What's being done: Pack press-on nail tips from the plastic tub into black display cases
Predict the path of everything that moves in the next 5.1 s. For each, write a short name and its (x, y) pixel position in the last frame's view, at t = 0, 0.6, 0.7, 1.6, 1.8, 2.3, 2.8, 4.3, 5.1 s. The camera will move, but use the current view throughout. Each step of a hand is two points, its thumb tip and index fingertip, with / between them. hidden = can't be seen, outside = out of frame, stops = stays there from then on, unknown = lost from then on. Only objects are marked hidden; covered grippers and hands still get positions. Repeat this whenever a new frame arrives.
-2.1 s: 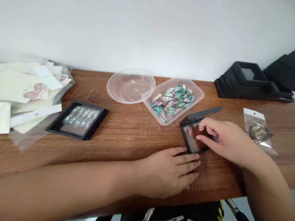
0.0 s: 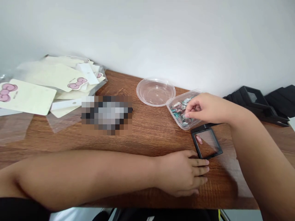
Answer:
pink glitter nail tip: hidden hidden hidden hidden hidden hidden (180, 112) (235, 151) (212, 153)
left hand: (199, 193)/(206, 178) (199, 191)/(206, 179) (199, 191)/(206, 179) (198, 189)/(205, 179) (198, 189)/(205, 180) (198, 189)/(204, 180) (198, 189)/(204, 180) (209, 159)/(218, 155) (212, 159)/(216, 152)
right hand: (188, 117)/(190, 121) (198, 106)/(196, 110) (196, 108)/(196, 110) (200, 103)/(189, 104) (190, 108)/(184, 107) (183, 123)/(181, 120) (187, 116)/(188, 118) (229, 161)/(231, 160) (207, 160)/(215, 163)

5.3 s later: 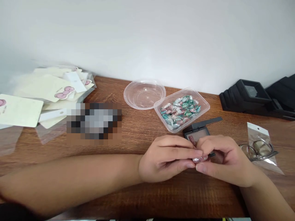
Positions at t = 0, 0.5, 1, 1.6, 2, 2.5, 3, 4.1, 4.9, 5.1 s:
pink glitter nail tip: (200, 159) (199, 153) (199, 157) (200, 148) (192, 147) (190, 148) (191, 147) (200, 140) (197, 138) (196, 139)
left hand: (196, 167)/(203, 159) (192, 153)/(203, 151) (195, 157)/(202, 155) (199, 161)/(199, 151) (196, 153)/(193, 147) (194, 151)/(195, 146) (194, 153)/(195, 144) (195, 166)/(197, 163) (194, 169)/(195, 160) (193, 166)/(195, 160)
right hand: (193, 169)/(203, 170) (190, 158)/(202, 164) (189, 163)/(202, 165) (191, 153)/(200, 168) (187, 152)/(190, 166) (192, 148)/(185, 167) (194, 150)/(190, 156) (202, 139)/(204, 150) (200, 141)/(201, 141) (200, 143)/(197, 139)

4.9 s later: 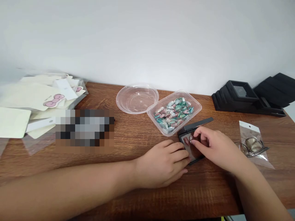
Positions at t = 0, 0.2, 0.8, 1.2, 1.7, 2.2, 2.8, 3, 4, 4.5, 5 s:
right hand: (194, 142)/(195, 142) (194, 144)/(191, 140) (196, 145)/(191, 140) (201, 145)/(199, 144) (165, 115)/(159, 114) (169, 116)/(166, 117) (169, 117)/(171, 115) (170, 118)/(173, 116) (170, 117)/(168, 119) (175, 116)/(174, 116) (165, 117)/(164, 117)

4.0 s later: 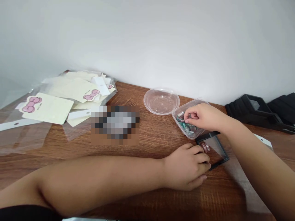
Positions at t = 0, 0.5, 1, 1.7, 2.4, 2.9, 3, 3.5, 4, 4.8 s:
teal green nail tip: hidden hidden hidden hidden hidden hidden hidden hidden (191, 116) (218, 120)
right hand: (189, 121)/(187, 123) (195, 120)/(193, 121) (185, 121)/(184, 121) (183, 120)/(180, 118) (184, 122)/(178, 118) (181, 123)/(180, 123) (180, 122)/(181, 123) (184, 117)/(185, 119) (188, 121)/(192, 122) (219, 127)/(223, 125)

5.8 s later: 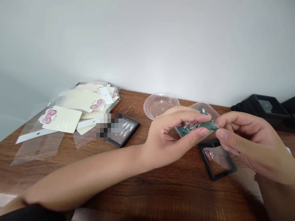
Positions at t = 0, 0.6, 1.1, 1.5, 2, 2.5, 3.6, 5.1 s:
pale pink glitter nail tip: (216, 127) (208, 123) (208, 122) (212, 124) (225, 125) (255, 148) (217, 153) (215, 156)
teal green nail tip: (208, 125) (201, 121) (201, 118) (201, 118) hidden hidden hidden hidden
left hand: (207, 132)/(214, 125) (206, 130)/(211, 121) (203, 127)/(209, 121) (203, 129)/(208, 121) (194, 121)/(193, 112) (206, 154)/(212, 153) (205, 185)/(212, 180) (203, 186)/(211, 180)
right hand: (212, 131)/(213, 133) (207, 125)/(207, 130) (209, 126)/(211, 132) (211, 129)/(213, 133) (227, 130)/(226, 133) (263, 154)/(258, 158) (219, 154)/(221, 160) (221, 156)/(217, 153)

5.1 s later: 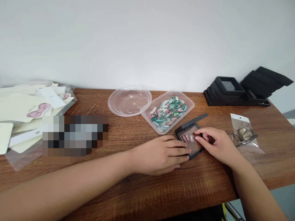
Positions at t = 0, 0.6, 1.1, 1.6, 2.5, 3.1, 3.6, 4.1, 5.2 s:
pale pink glitter nail tip: (192, 138) (191, 138) (192, 135) (194, 134) (193, 131) (189, 135) stops
left hand: (181, 167)/(189, 160) (183, 166)/(190, 158) (181, 166)/(189, 159) (181, 166)/(190, 159) (181, 166)/(190, 158) (181, 166)/(187, 161) (157, 111)/(155, 112) (156, 118)/(146, 124) (143, 127)/(143, 128)
right hand: (197, 137)/(194, 134) (192, 141)/(193, 137) (195, 137)/(197, 142) (195, 132)/(194, 139) (197, 133)/(194, 133) (194, 136)/(189, 132) (196, 137)/(192, 134) (196, 137)/(192, 136) (198, 139)/(194, 137)

